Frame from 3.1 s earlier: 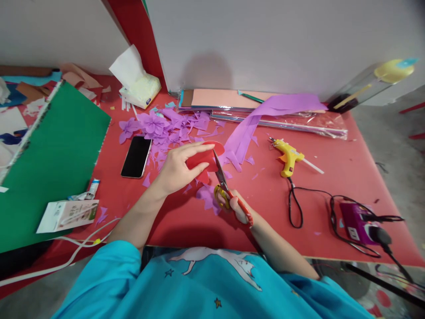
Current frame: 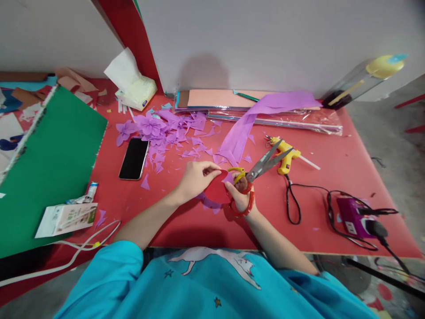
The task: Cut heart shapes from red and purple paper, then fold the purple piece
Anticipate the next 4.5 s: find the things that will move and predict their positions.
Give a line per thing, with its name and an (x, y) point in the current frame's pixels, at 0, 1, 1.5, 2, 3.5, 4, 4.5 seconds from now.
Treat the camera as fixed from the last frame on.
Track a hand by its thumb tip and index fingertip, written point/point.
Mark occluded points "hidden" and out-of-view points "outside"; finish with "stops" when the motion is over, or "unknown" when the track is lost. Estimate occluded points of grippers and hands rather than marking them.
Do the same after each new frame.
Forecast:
scissors with red and yellow handles: hidden (231, 180) (228, 183) (225, 186) hidden (226, 204) (225, 202)
red scalloped paper cutout: (218, 188) (209, 172) (202, 172) (207, 178) (212, 185) (216, 185) (219, 184)
left hand: (220, 172)/(222, 172) (207, 158)/(203, 153) (199, 152)/(196, 147) (207, 159)/(204, 152) (206, 164)/(209, 165) (207, 163)/(208, 165) (210, 164)/(209, 165)

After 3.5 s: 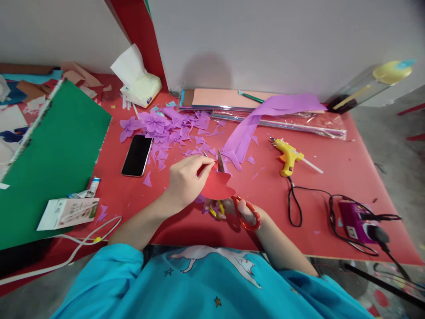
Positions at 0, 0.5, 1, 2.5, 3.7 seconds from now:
red scalloped paper cutout: (216, 183) (220, 184) (223, 183) (224, 182) (227, 183)

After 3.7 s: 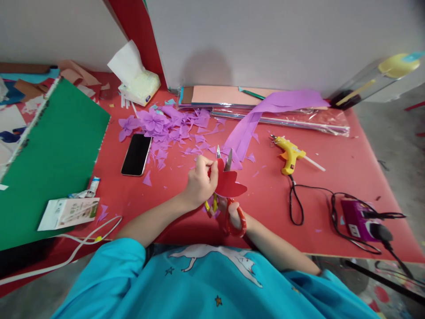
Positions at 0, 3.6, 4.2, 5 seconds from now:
scissors with red and yellow handles: (224, 202) (232, 177) (250, 168) (252, 158)
red scalloped paper cutout: (227, 182) (202, 177) (205, 173) (217, 172)
purple scalloped paper cutout: hidden hidden (196, 188) (208, 186)
left hand: (217, 163)/(213, 169) (198, 159)/(194, 163) (199, 160)/(195, 163) (205, 166)/(203, 168)
right hand: (239, 203)/(210, 209) (249, 176)/(217, 189) (253, 169)/(231, 174) (247, 165)/(257, 160)

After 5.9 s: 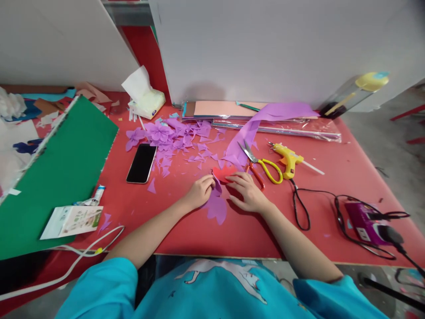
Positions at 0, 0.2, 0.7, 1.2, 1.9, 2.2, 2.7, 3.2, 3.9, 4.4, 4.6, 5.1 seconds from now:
red scalloped paper cutout: (225, 174) (232, 163) (237, 160) stops
purple scalloped paper cutout: (217, 186) (221, 181) (218, 181) (226, 188) (223, 195) (225, 193) (225, 193) (221, 194) (225, 192) (231, 187) (228, 187) (222, 186)
purple scalloped paper cutout: (216, 208) (216, 208) (222, 216) (194, 174) (207, 182) stops
left hand: (208, 185)/(214, 189) (210, 186)/(216, 189) (223, 210)/(226, 208) (204, 188)/(205, 176) (208, 199)/(217, 195) (201, 198)/(204, 202) (199, 197)/(206, 195) (200, 200)/(204, 200) (201, 200)/(203, 201) (202, 201)/(205, 201) (202, 204)/(208, 203) (203, 202)/(210, 196)
right hand: (229, 195)/(225, 186) (235, 188)/(234, 171) (226, 196)/(219, 184) (237, 187)/(228, 185) (234, 196)/(225, 189) (236, 187)/(231, 179) (244, 184)/(241, 179) (228, 203)/(223, 199) (232, 197)/(228, 198) (235, 190)/(240, 174) (233, 193)/(238, 173) (231, 198)/(223, 193)

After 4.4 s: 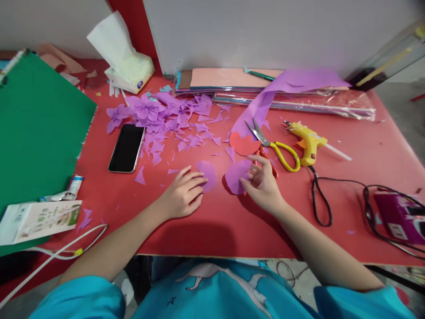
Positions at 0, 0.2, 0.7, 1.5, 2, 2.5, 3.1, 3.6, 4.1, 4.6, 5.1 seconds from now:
purple scalloped paper cutout: (237, 176) (233, 178) (226, 176) (227, 176) (228, 176) (227, 177) (226, 176) (229, 178) (234, 185) (232, 184) (225, 182)
purple scalloped paper cutout: (207, 175) (206, 176) (207, 172) (205, 181) (209, 182) stops
left hand: (200, 194)/(204, 194) (201, 197)/(207, 195) (201, 195)/(210, 188) (188, 177)/(193, 167) (203, 197)/(209, 185) (198, 191)/(207, 186) (197, 190)/(202, 191) (198, 189)/(203, 190) (199, 191)/(204, 191) (201, 195)/(212, 189) (204, 203)/(216, 193)
right hand: (241, 180)/(247, 160) (239, 184)/(245, 159) (236, 190)/(226, 184) (235, 186)/(228, 174) (246, 179)/(241, 170) (238, 188)/(227, 181) (235, 191)/(229, 185) (239, 186)/(233, 186) (241, 182)/(240, 167) (242, 179)/(241, 164) (233, 189)/(226, 177)

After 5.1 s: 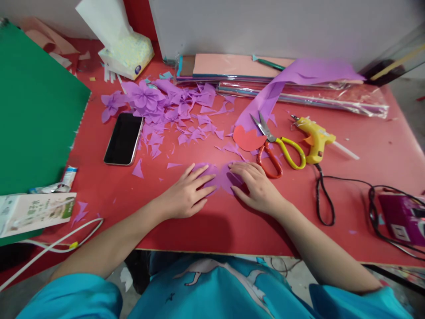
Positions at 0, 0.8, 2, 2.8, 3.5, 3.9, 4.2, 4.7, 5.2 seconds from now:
purple scalloped paper cutout: (228, 178) (227, 176) (231, 176) (233, 176) (231, 176) (230, 178) (230, 175) (235, 183) (228, 176)
left hand: (204, 198)/(216, 189) (204, 197)/(212, 189) (204, 188)/(209, 176) (195, 178)/(200, 169) (191, 175)/(196, 172) (192, 175)/(196, 173) (193, 176)/(197, 174) (199, 184)/(205, 181) (205, 194)/(216, 185)
right hand: (235, 186)/(228, 172) (236, 186)/(228, 175) (239, 179)/(233, 166) (246, 174)/(245, 161) (243, 192)/(236, 187) (241, 189)/(237, 189) (245, 182)/(243, 183) (243, 172)/(239, 166) (230, 190)/(224, 182)

